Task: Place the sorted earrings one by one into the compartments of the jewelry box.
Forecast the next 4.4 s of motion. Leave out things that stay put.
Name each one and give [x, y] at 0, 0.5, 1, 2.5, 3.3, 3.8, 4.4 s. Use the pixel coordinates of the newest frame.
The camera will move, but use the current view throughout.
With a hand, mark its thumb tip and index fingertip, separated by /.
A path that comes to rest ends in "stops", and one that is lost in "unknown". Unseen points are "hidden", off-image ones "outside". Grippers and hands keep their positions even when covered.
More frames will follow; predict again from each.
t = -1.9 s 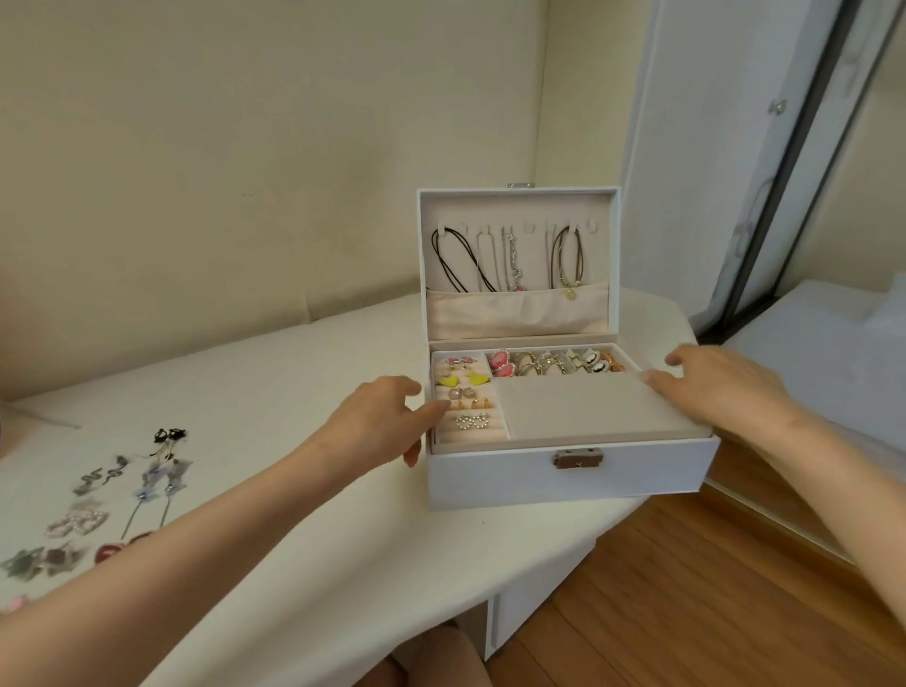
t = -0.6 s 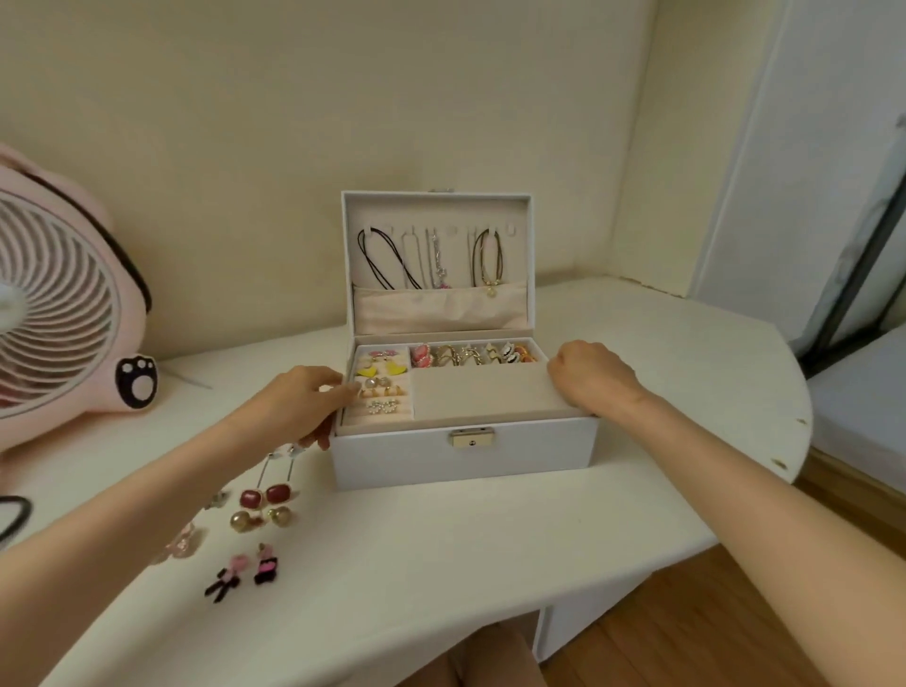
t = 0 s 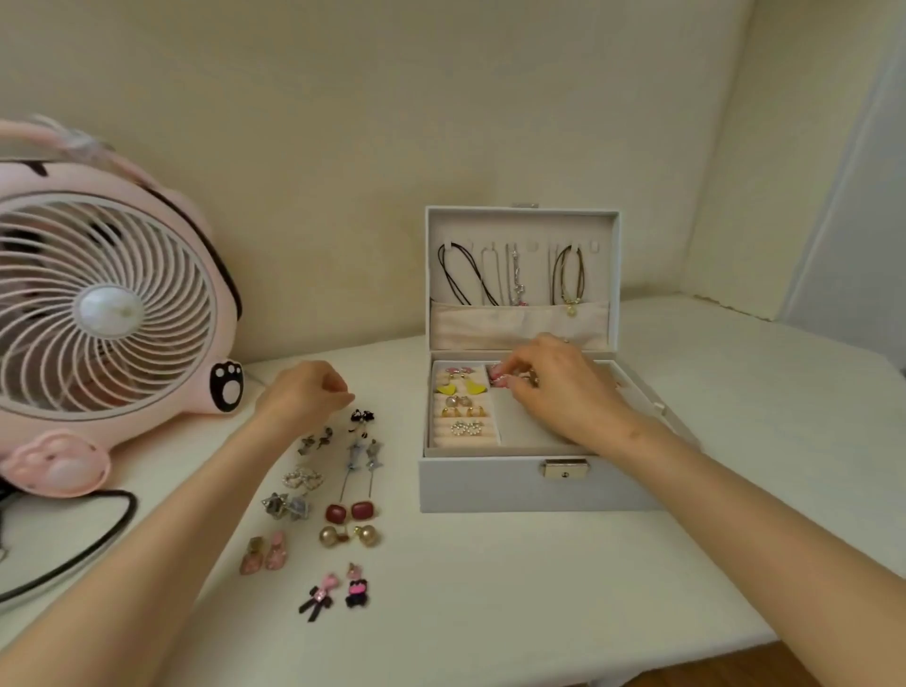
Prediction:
beige tray cover flap: [552, 424] [552, 424] [586, 416] [451, 372] stops
left hand: [351, 393]/[344, 391] [405, 356]/[413, 357] [512, 472]/[479, 360] [496, 468]/[563, 408] [345, 436]/[320, 436] [352, 429]/[340, 422] [367, 432]/[359, 431]
right hand: [509, 368]/[500, 366] [603, 375]/[611, 378] [597, 351]/[620, 376] [682, 393]/[701, 410] [538, 427]/[547, 421] [387, 449]/[366, 439] [395, 431]/[384, 426]

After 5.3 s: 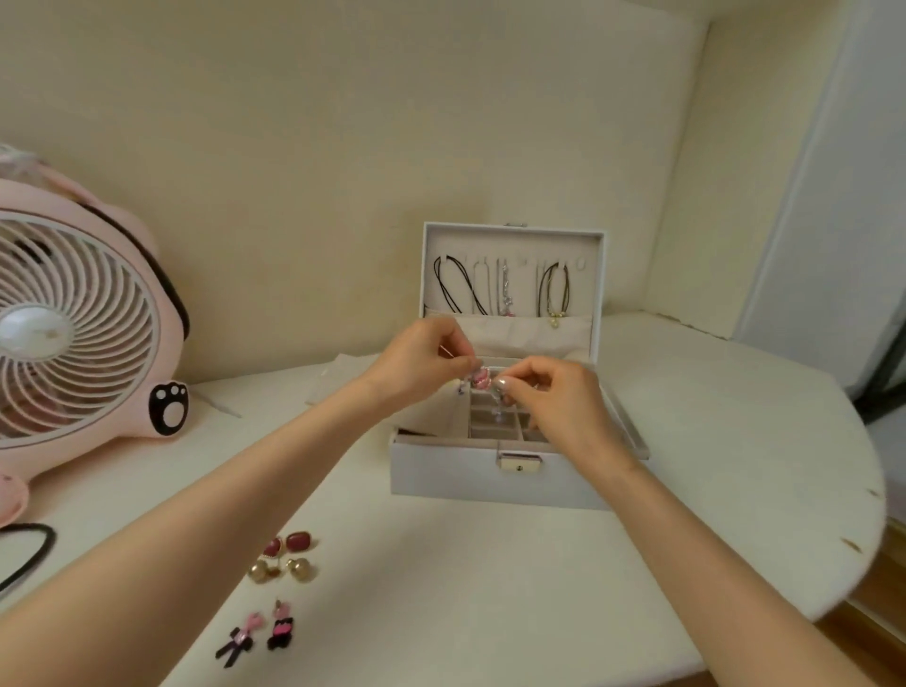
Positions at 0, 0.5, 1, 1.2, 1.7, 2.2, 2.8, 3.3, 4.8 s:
blue star drop earring: [464, 382] [481, 379] [493, 393] [491, 400] [478, 404] stops
blue star drop earring: [501, 392] [528, 372] [522, 376] [522, 376] [515, 377] [515, 381] [494, 401] stops
black bow earring: [303, 446] [303, 446] [303, 446] [303, 446] [303, 446] [303, 446] [303, 446] [303, 446] [349, 490]
black bow earring: [317, 443] [317, 443] [317, 443] [317, 443] [317, 443] [317, 443] [317, 443] [317, 443] [367, 493]
left hand: [481, 364]/[469, 364] [480, 369]/[482, 368] [499, 381]/[502, 380] [501, 393]/[506, 381] [471, 368]/[472, 365] [386, 355]/[393, 351] [337, 366]/[344, 363] [287, 357]/[285, 359] [375, 470]/[370, 475]
right hand: [499, 381]/[494, 382] [535, 358]/[531, 364] [536, 360]/[532, 367] [535, 361]/[531, 367] [526, 363]/[519, 371] [529, 348]/[522, 360] [503, 385]/[509, 397] [504, 350]/[502, 354] [359, 488]/[356, 472]

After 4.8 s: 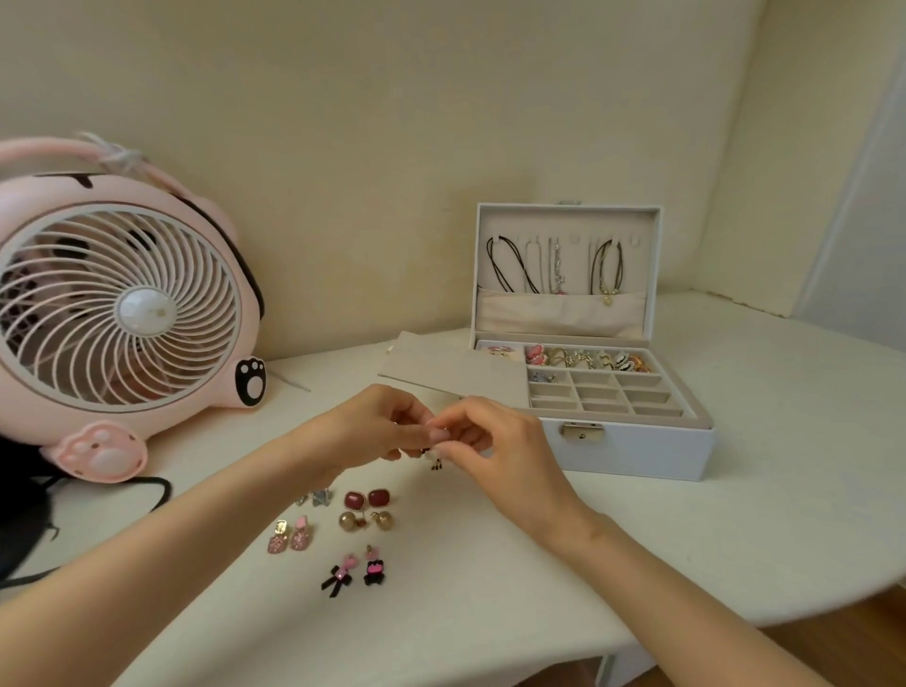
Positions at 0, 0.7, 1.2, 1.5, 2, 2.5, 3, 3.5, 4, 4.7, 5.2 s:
black bow earring: [426, 450] [560, 360] [591, 359] [587, 370] [589, 383] stops
black bow earring: [436, 458] [599, 369] [612, 361] [604, 365] [599, 377] stops
dark silver ribbon earring: [326, 436] [326, 436] [326, 436] [326, 436] [326, 436] [326, 436] [349, 438] [375, 440] [405, 442] [528, 424] [624, 377]
dark silver ribbon earring: [342, 430] [342, 430] [342, 430] [342, 430] [342, 430] [342, 430] [363, 435] [387, 441] [415, 448] [554, 411] [650, 366]
left hand: [448, 434]/[443, 439] [560, 371]/[565, 360] [589, 359]/[590, 350] [587, 372]/[587, 363] [564, 342]/[570, 338] [523, 360]/[533, 359] [365, 428]/[354, 427] [359, 428]/[342, 414] [439, 433]/[429, 427] [547, 403]/[537, 391] [622, 362]/[623, 360]
right hand: [435, 449]/[432, 434] [596, 360]/[612, 361] [624, 349]/[626, 349] [615, 353]/[618, 352] [604, 371]/[607, 365] [620, 357]/[593, 355] [458, 441]/[442, 441] [423, 448]/[407, 449] [429, 450]/[424, 418] [536, 399]/[530, 389] [653, 359]/[660, 350]

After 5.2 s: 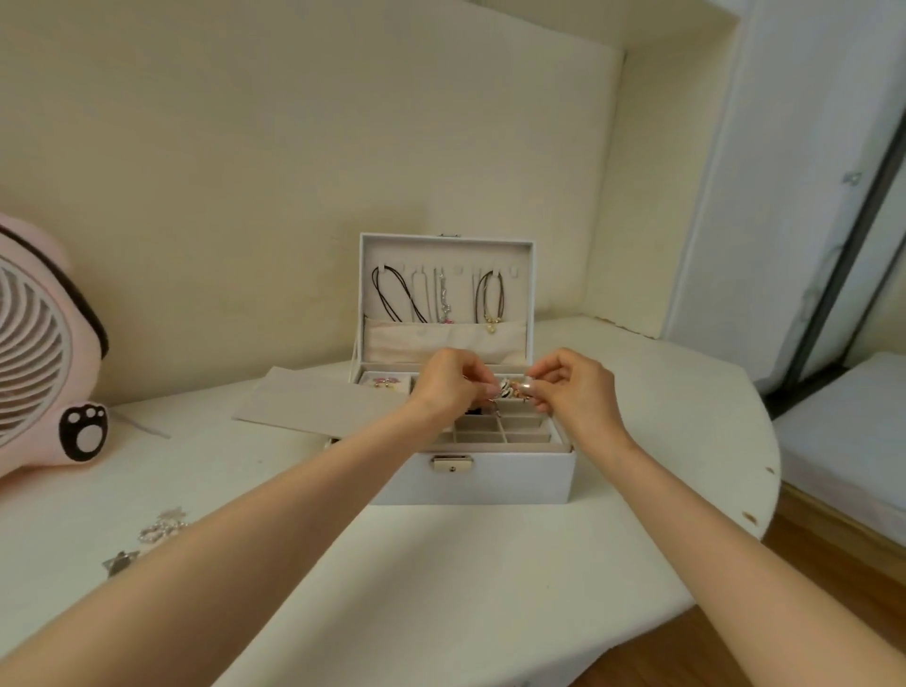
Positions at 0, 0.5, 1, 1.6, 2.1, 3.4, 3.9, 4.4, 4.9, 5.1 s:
dark silver ribbon earring: [522, 394] [524, 396] [522, 407] [519, 412] stops
red square earring: [194, 568] [194, 568] [194, 568] [194, 568] [194, 568] [304, 501] [413, 422] [421, 424] [415, 427] [412, 429]
red square earring: [227, 560] [227, 560] [227, 560] [227, 560] [227, 560] [389, 424] [434, 425] [445, 425] [436, 427] [432, 428]
left hand: [496, 391]/[496, 389] [508, 390]/[508, 390] [468, 398]/[500, 384] [460, 393]/[483, 377] [250, 487]/[266, 495] [313, 497]/[307, 492] [414, 410]/[416, 409] [415, 405]/[423, 408] [390, 399]/[392, 394] [354, 393]/[357, 391]
right hand: [526, 386]/[531, 377] [525, 389]/[524, 385] [523, 400]/[517, 383] [529, 389]/[511, 383] [349, 497]/[326, 495] [391, 427]/[382, 418] [437, 416]/[423, 420] [458, 411]/[442, 414] [397, 421]/[391, 424] [240, 577]/[234, 550]

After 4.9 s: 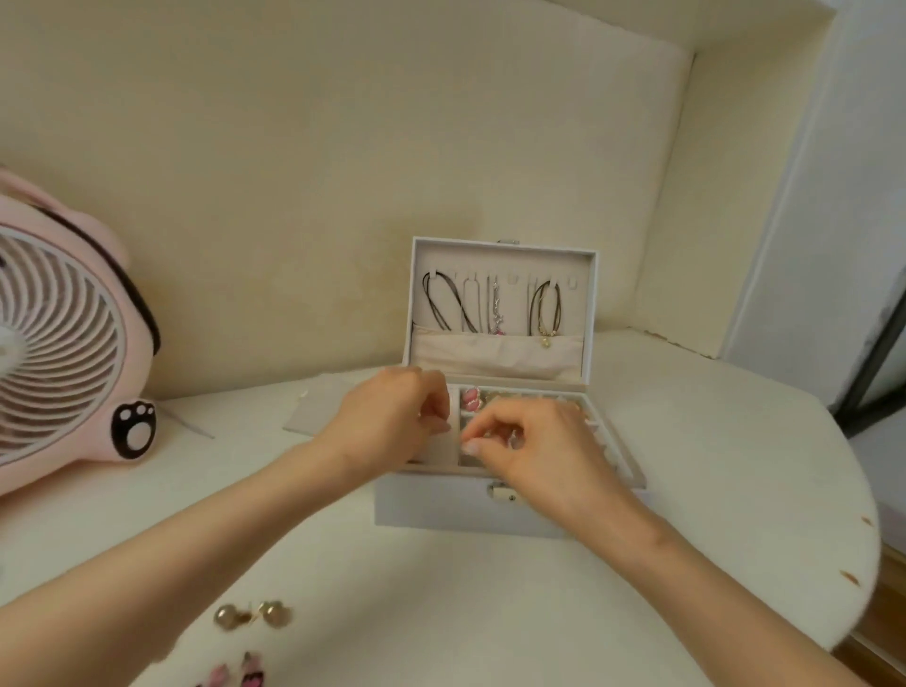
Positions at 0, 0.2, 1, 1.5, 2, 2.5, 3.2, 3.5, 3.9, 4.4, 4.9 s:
gold ball earring: [228, 616] [228, 616] [232, 619] [435, 448] [526, 430] [530, 440] [527, 443] [523, 446] stops
gold ball earring: [275, 613] [275, 613] [394, 519] [463, 464] [543, 428] [551, 446] stops
left hand: [447, 415]/[448, 409] [412, 407]/[414, 405] [252, 613]/[245, 601] [435, 451]/[448, 439] [536, 433]/[523, 423] [529, 439]/[531, 434] [530, 441]/[530, 440] [525, 428]/[524, 430] [502, 411]/[518, 427] [496, 404]/[514, 424] [478, 400]/[501, 399]
right hand: [460, 441]/[453, 444] [293, 604]/[286, 570] [328, 581]/[307, 575] [462, 460]/[445, 458] [538, 420]/[542, 410] [549, 434]/[544, 427] [537, 440]/[546, 435] [547, 433]/[544, 440] [553, 396]/[552, 435] [554, 399]/[560, 439] [520, 396]/[514, 412]

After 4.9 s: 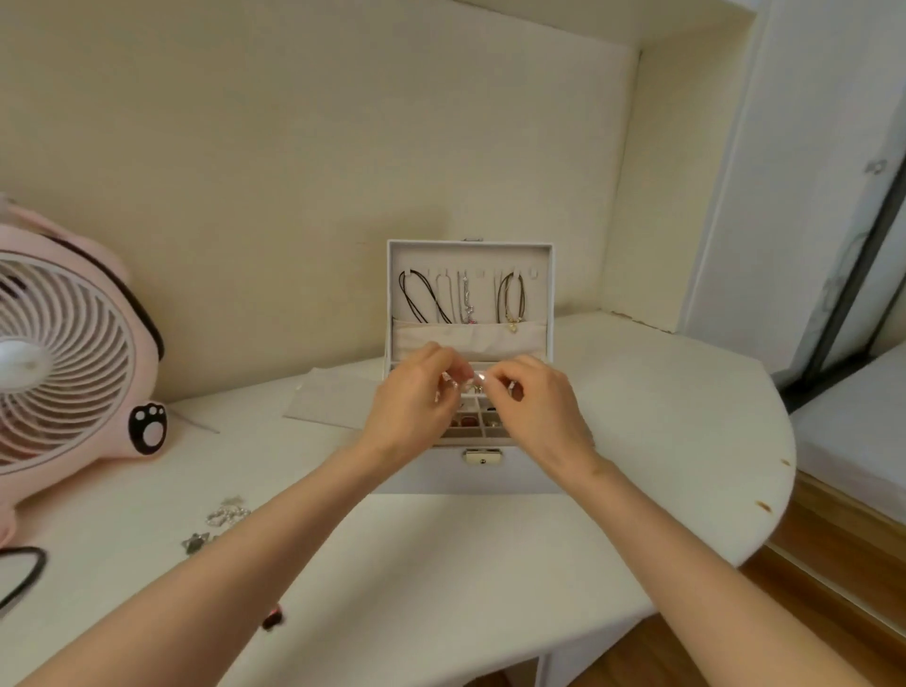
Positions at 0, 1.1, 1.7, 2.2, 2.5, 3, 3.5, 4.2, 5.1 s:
pearl heart earring: hidden [225, 508] [400, 427] [525, 410] [542, 420] stops
pearl heart earring: hidden [246, 504] [434, 425] [554, 410] [558, 408] [557, 410] [557, 421] stops
left hand: [449, 382]/[468, 380] [226, 494]/[233, 492] [411, 413]/[416, 408] [530, 391]/[529, 388] [548, 408]/[548, 403] [541, 408]/[543, 406] [518, 376]/[528, 375] [503, 399]/[532, 401] [392, 430]/[418, 426]
right hand: [484, 376]/[481, 390] [242, 496]/[241, 491] [434, 413]/[435, 410] [550, 396]/[555, 394] [556, 395]/[562, 395] [556, 399]/[563, 398] [553, 413]/[557, 409] [586, 385]/[556, 397] [439, 455]/[415, 459]

